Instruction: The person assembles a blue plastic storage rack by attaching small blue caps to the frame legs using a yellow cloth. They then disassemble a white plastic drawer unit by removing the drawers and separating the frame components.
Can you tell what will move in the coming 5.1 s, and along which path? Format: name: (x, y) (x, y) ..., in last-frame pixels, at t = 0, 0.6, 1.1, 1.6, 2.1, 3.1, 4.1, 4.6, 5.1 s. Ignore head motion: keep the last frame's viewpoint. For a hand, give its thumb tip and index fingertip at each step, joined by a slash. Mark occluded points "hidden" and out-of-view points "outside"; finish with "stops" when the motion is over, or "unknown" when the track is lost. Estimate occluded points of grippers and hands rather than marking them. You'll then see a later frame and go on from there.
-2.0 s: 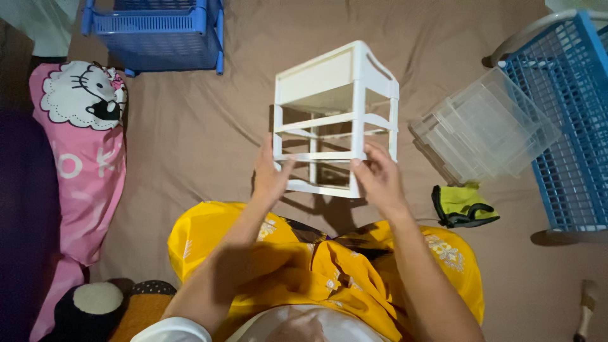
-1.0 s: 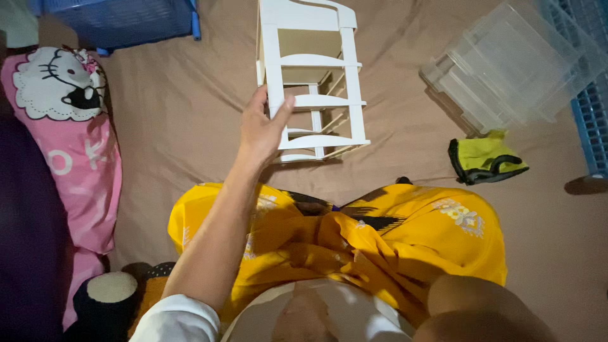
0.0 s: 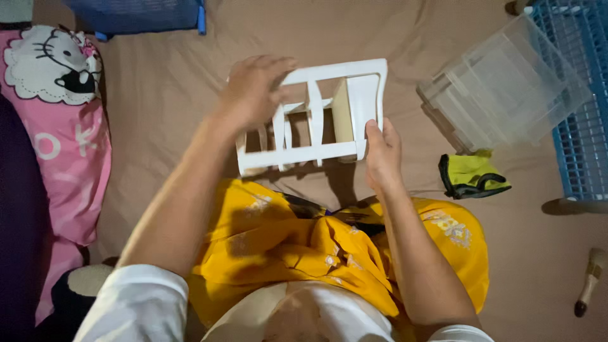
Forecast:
white plastic drawer frame: (293, 121) (292, 110) (290, 107) (294, 128) (286, 128) (284, 131) (294, 112) (278, 105) (279, 110)
white divided organizer tray: (365, 106) (370, 106) (370, 106) (373, 128) (364, 117) (369, 123) (360, 115) (358, 93) (357, 93)
left hand: (292, 92)/(299, 56) (350, 163)/(342, 135) (352, 166)/(331, 142) (350, 185)/(340, 159) (338, 125)/(322, 84) (355, 134)/(321, 114) (324, 174)/(323, 150) (318, 106)/(295, 61) (329, 109)/(318, 88)
right hand: (372, 122)/(363, 117) (369, 124)/(361, 120) (370, 126)/(362, 123) (385, 105)/(378, 112) (381, 104)/(373, 99) (386, 117)/(379, 113) (369, 123)/(369, 135) (367, 132)/(368, 138) (373, 134)/(381, 110)

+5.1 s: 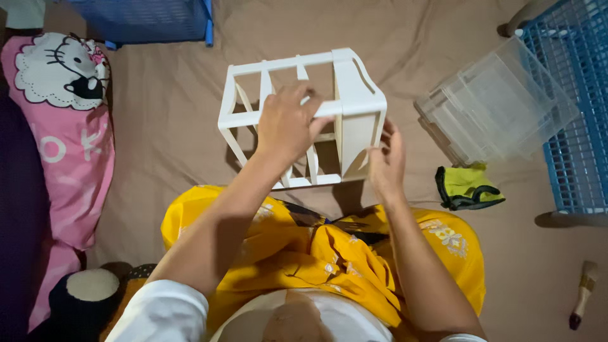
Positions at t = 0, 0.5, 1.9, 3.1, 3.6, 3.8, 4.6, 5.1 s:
white plastic drawer frame: (283, 122) (291, 96) (293, 112) (285, 133) (283, 133) (283, 133) (297, 115) (297, 123)
white divided organizer tray: (359, 106) (368, 100) (364, 118) (354, 124) stops
left hand: (332, 121)/(322, 101) (340, 150)/(335, 129) (350, 173)/(332, 150) (348, 134)/(340, 103) (351, 138)/(330, 117) (353, 137)/(331, 115) (330, 183)/(322, 148) (328, 152)/(303, 126)
right hand: (374, 146)/(382, 123) (379, 133)/(372, 130) (372, 142)/(368, 141) (367, 126)/(380, 124) (365, 114)/(357, 119) (366, 117)/(357, 124) (359, 149)/(357, 164) (340, 146)/(356, 131)

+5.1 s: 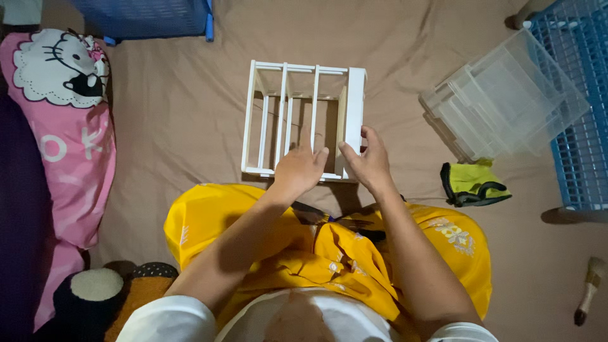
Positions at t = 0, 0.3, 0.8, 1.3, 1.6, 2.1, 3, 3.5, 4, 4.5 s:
white plastic drawer frame: (295, 121) (294, 121) (278, 115) (273, 114) (256, 106) (249, 104) (273, 95) (280, 99) (278, 107) (277, 112)
white divided organizer tray: (354, 122) (352, 120) (373, 90) (355, 99) (366, 90) (366, 95) (392, 44) (393, 43) (388, 70) (388, 59)
left hand: (328, 149)/(302, 124) (325, 131)/(301, 112) (298, 98)/(312, 109) (293, 110)/(305, 123) (275, 106)/(283, 123) (273, 118)/(284, 127) (297, 138)/(301, 148) (309, 142)/(310, 136) (308, 146)/(310, 142) (304, 152)/(309, 148)
right hand: (341, 143)/(357, 127) (341, 124)/(353, 122) (344, 148)/(357, 141) (337, 153)/(347, 127) (347, 130)/(349, 116) (337, 127)/(338, 112) (352, 85)/(379, 70) (351, 85)/(378, 71) (349, 110)/(382, 91) (350, 98)/(380, 75)

